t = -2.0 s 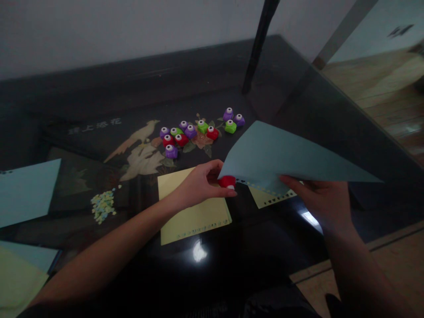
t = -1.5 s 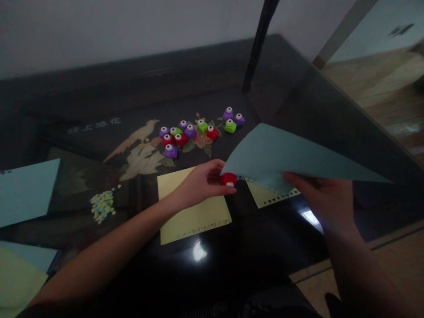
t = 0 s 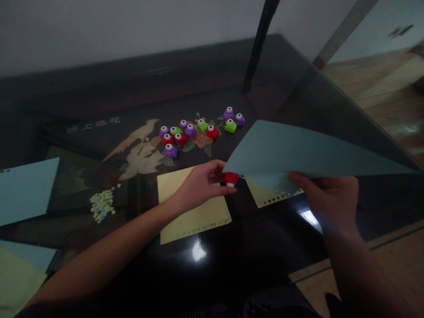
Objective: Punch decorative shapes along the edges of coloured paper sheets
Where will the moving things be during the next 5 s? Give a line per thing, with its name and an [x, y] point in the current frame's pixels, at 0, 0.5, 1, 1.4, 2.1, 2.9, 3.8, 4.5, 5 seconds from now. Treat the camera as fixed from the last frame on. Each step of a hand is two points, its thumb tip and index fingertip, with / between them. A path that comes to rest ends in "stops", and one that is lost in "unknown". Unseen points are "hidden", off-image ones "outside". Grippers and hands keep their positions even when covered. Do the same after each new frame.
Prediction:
light blue paper sheet with punched edge: [297, 154] [299, 151] [301, 153] [299, 151] [301, 149] [300, 149] hidden [318, 135] [314, 136]
red craft punch: [231, 178] [231, 181] [231, 184] [232, 187] [232, 184] [231, 182] [225, 164] [241, 130] [242, 128]
left hand: [237, 193]/[233, 174] [237, 193]/[232, 174] [237, 196]/[233, 177] [238, 201]/[235, 179] [238, 199]/[233, 180] [239, 194]/[233, 178] [231, 171]/[233, 159] [243, 136]/[243, 131] [239, 131]/[243, 121]

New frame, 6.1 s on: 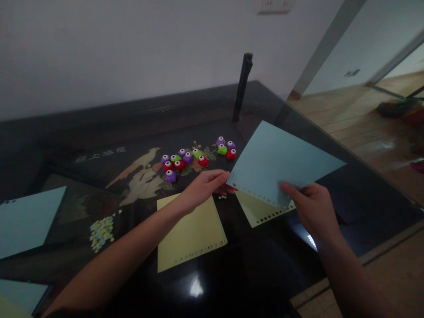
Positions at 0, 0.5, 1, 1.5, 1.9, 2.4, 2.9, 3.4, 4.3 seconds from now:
light blue paper sheet with punched edge: [278, 163] [275, 165] [274, 164] [275, 164] [274, 164] [274, 164] [271, 164] [259, 180] [241, 202]
left hand: [231, 175]/[235, 184] [234, 190]/[233, 183] [235, 189]/[233, 183] [236, 190]/[233, 185] [236, 189]/[233, 185] [238, 188]/[235, 182] [237, 185]/[235, 177] [225, 171]/[227, 162] [237, 187]/[232, 175]
right hand: [281, 184]/[282, 180] [278, 185]/[279, 182] [278, 185]/[278, 182] [278, 185]/[279, 182] [277, 185]/[278, 183] [276, 185]/[277, 182] [275, 185]/[275, 180] [311, 172]/[299, 194] [240, 188]/[241, 191]

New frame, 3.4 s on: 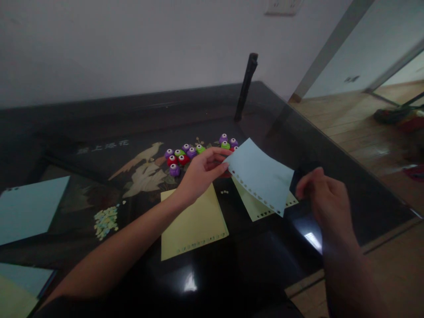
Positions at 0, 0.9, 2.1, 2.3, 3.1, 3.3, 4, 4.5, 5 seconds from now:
light blue paper sheet with punched edge: [262, 175] [246, 194] [264, 186] [266, 191] [279, 193] [278, 195] stops
left hand: [231, 165]/[232, 157] [243, 180]/[237, 169] [249, 194]/[250, 177] [254, 200]/[253, 191] [255, 204]/[256, 204] [254, 204]/[253, 207] [250, 205]/[250, 212] stops
right hand: [312, 169]/[299, 190] [245, 181]/[247, 184] [253, 214]/[243, 207] [263, 202]/[257, 211] [260, 206]/[261, 214] [258, 208]/[257, 214] [255, 209]/[252, 213] [256, 210]/[255, 212] [256, 209]/[256, 213]

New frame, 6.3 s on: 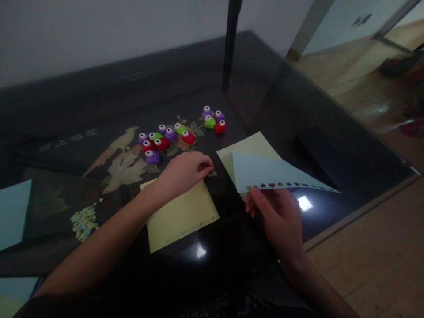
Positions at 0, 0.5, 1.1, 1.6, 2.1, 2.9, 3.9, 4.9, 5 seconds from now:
light blue paper sheet with punched edge: [272, 174] [270, 174] [254, 176] [258, 170] [258, 165] [255, 166] [249, 169] stops
left hand: [211, 169]/[212, 171] [208, 173]/[212, 172] [221, 158]/[221, 146] [224, 159]/[229, 147] [231, 156]/[233, 144] [230, 162]/[230, 146] [177, 161]/[178, 154] [157, 199]/[153, 182] [157, 198]/[153, 183]
right hand: [251, 189]/[251, 196] [250, 190]/[251, 196] [238, 216]/[239, 217] [281, 177]/[289, 160] [279, 167]/[281, 153] [283, 171]/[284, 159] [262, 166]/[258, 161] [194, 180]/[187, 166] [195, 179]/[187, 166]

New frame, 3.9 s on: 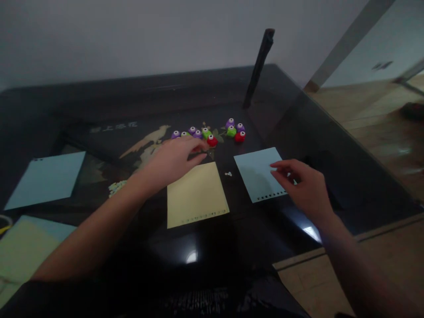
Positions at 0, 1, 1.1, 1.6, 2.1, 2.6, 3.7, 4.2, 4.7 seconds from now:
yellow paper sheet with punched edge: [196, 193] [197, 193] [197, 193] [192, 194] [189, 176] [190, 168] [194, 177] [140, 145] [135, 143]
left hand: [204, 156]/[204, 151] [177, 186]/[177, 172] [177, 186]/[177, 173] [172, 174]/[174, 175] [164, 164]/[164, 164] [182, 185]/[181, 188] [195, 198]/[196, 202] [164, 163]/[166, 167] [163, 162]/[165, 165]
right hand: [274, 173]/[270, 169] [211, 177]/[206, 164] [211, 177]/[206, 164] [211, 162]/[206, 162] [208, 166]/[207, 163] [210, 159]/[211, 160] [213, 148]/[213, 153] [198, 149]/[198, 152] [177, 155]/[185, 148]

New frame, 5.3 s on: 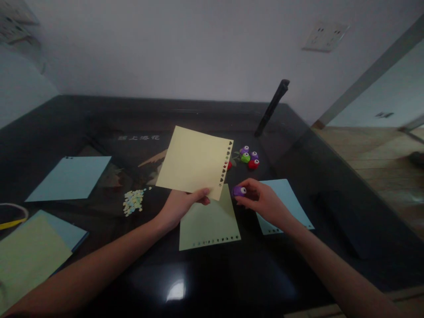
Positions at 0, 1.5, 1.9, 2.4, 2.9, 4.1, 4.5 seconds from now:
yellow paper sheet with punched edge: [197, 162] [223, 169] [225, 168] [222, 171] stops
purple craft punch: [240, 192] [255, 200] [253, 201] stops
left hand: [211, 189]/[208, 192] [234, 200]/[231, 217] [235, 202]/[232, 219] stops
right hand: [236, 198]/[238, 192] [248, 211]/[247, 199] [247, 213]/[247, 201] [247, 211]/[246, 200] [244, 213]/[244, 202] stops

